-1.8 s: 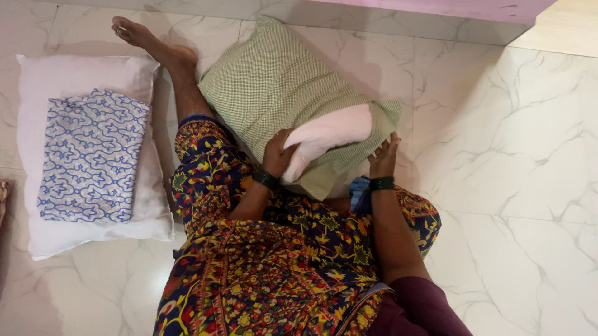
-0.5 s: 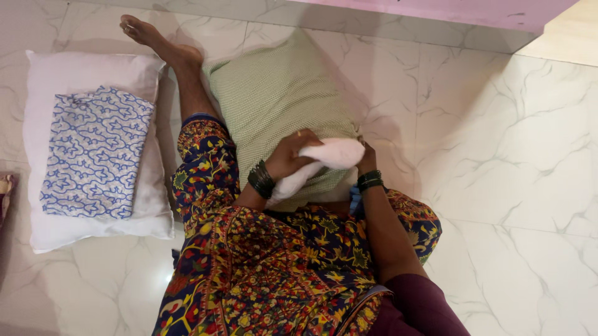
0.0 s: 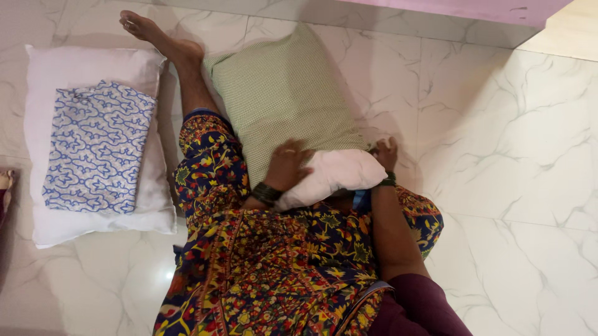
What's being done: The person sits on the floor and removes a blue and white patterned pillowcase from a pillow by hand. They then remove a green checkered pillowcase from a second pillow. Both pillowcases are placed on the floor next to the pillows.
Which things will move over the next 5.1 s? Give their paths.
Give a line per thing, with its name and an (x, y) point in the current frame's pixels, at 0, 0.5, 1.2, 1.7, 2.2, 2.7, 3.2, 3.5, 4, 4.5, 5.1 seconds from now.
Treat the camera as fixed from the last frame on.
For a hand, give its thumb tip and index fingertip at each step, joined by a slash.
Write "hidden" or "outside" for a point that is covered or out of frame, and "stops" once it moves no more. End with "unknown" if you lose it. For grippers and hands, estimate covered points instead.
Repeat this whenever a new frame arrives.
green checkered pillowcase: (285, 98) (285, 106) (308, 100) (342, 115) (318, 120) (314, 131) (322, 126) (332, 129) (294, 119) (290, 112) (297, 109)
pale pink pillow: (322, 168) (309, 181) (376, 144) (426, 137) (424, 133) (410, 138) (416, 105) (410, 131) (417, 136) (382, 120) (376, 111)
left hand: (310, 174)/(310, 152) (262, 182)/(248, 163) (293, 154)/(292, 143) (264, 135)/(259, 129) (200, 115)/(202, 113) (214, 91)/(204, 85) (271, 90)/(249, 85) (262, 77)/(255, 87) (178, 69)/(185, 70) (247, 114)/(227, 90) (237, 133)/(242, 121)
right hand: (382, 138)/(385, 134) (325, 184)/(323, 176) (400, 152)/(408, 140) (427, 140)/(449, 147) (425, 146)/(435, 147) (429, 112)/(443, 106) (409, 102)/(435, 102) (413, 104)/(438, 119) (481, 126)/(480, 125) (412, 132)/(434, 122) (369, 161)/(377, 124)

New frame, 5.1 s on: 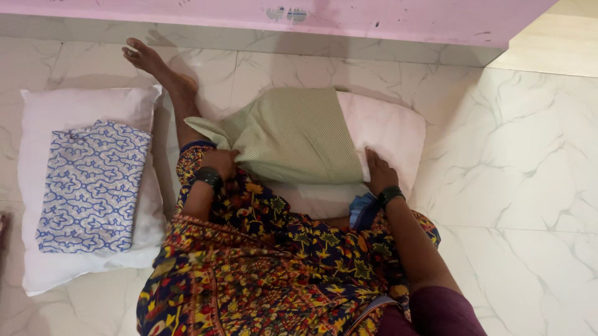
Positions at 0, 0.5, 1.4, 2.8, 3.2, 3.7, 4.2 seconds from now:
green checkered pillowcase: (290, 137) (223, 138) (225, 135) (217, 153) (216, 150) (219, 153) (216, 162)
pale pink pillow: (364, 135) (328, 149) (326, 137) (344, 137) (329, 114) (335, 130) (335, 130)
left hand: (232, 164)/(236, 151) (102, 123)/(94, 112) (289, 158)/(277, 137) (194, 137)/(194, 142) (202, 140)/(195, 140) (191, 145)/(197, 153) (227, 181)/(229, 174)
right hand: (362, 183)/(366, 148) (386, 175)/(381, 151) (319, 136)/(336, 112) (390, 153)/(393, 150) (354, 119)/(366, 100) (319, 171)/(330, 150) (296, 175)/(304, 150)

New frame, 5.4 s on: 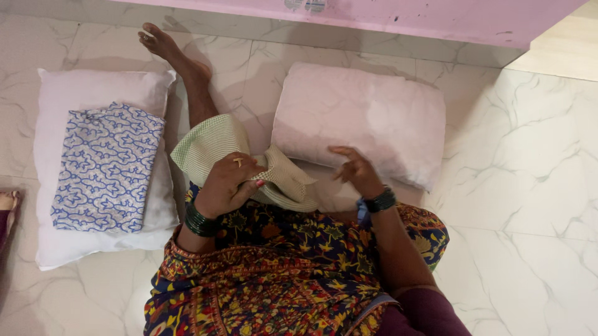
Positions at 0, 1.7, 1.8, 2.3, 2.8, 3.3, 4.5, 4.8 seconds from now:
green checkered pillowcase: (238, 157) (383, 86) (389, 98) (363, 112) (363, 118) (361, 119) (386, 102) (372, 127)
left hand: (260, 183)/(264, 170) (256, 116)/(252, 97) (271, 147)/(271, 135) (278, 131)/(271, 119) (262, 156)/(258, 151) (277, 161)/(265, 162) (216, 86)/(226, 74) (268, 160)/(271, 158)
right hand: (337, 170)/(335, 151) outside (566, 154)/(561, 142) (474, 169)/(477, 165) (488, 173)/(492, 164) (453, 165)/(460, 162) outside (486, 201)/(483, 194)

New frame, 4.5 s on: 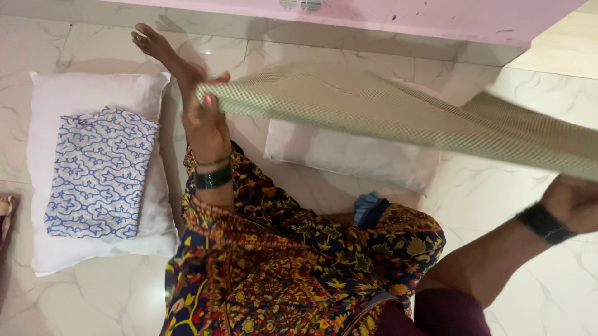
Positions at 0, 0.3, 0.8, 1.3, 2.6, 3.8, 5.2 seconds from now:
green checkered pillowcase: (383, 110) (371, 131) (364, 130) (326, 126) (312, 137) (392, 92) (346, 145)
left hand: (209, 97)/(218, 84) (266, 164)/(269, 162) (272, 170)/(264, 153) (268, 163)/(280, 164) (287, 189)/(290, 186) (285, 79)/(284, 62) (295, 147)/(279, 126)
right hand: outside (487, 206)/(483, 199) (466, 154)/(485, 154) (292, 180)/(288, 163) (321, 191)/(309, 190) (511, 140)/(499, 115) (385, 155)/(395, 145)

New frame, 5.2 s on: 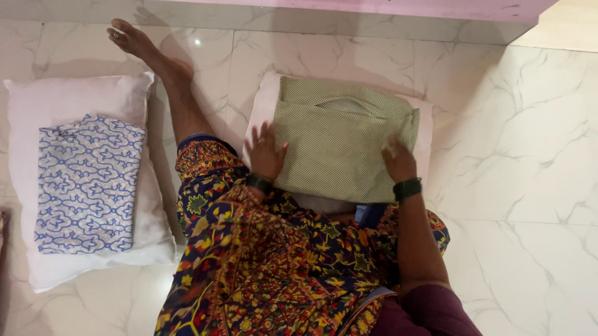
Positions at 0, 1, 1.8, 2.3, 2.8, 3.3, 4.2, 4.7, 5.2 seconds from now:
green checkered pillowcase: (341, 140) (337, 143) (337, 147) (353, 135) (335, 139) stops
left hand: (288, 144)/(271, 123) (301, 127)/(284, 107) (288, 119)/(270, 112) (283, 88)/(280, 87) (251, 163)/(251, 144) (325, 133)/(316, 113) (274, 142)/(254, 128) (269, 147)/(244, 137) (266, 147)/(244, 138)
right hand: (383, 148)/(392, 136) (380, 136)/(397, 124) (406, 121)/(405, 132) (441, 115)/(440, 110) (430, 178)/(426, 170) (323, 139)/(332, 124) (386, 144)/(410, 133) (387, 152)/(407, 142) (388, 150)/(404, 145)

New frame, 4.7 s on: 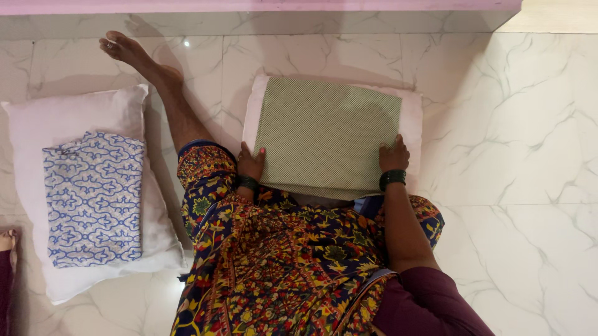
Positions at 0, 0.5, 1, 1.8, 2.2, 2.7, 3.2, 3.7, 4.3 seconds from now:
left hand: (265, 148)/(240, 139) (263, 148)/(240, 140) (264, 151)/(240, 142) (307, 144)/(294, 122) (281, 134)/(265, 118) (309, 113)/(298, 93) (281, 107)/(259, 96) (266, 141)/(253, 131) (267, 154)/(273, 152)
right hand: (381, 145)/(401, 134) (383, 143)/(398, 136) (364, 151)/(388, 132) (328, 148)/(340, 128) (369, 126)/(394, 116) (334, 113)/(348, 96) (378, 111)/(402, 104) (387, 138)/(396, 131) (325, 177)/(324, 167)

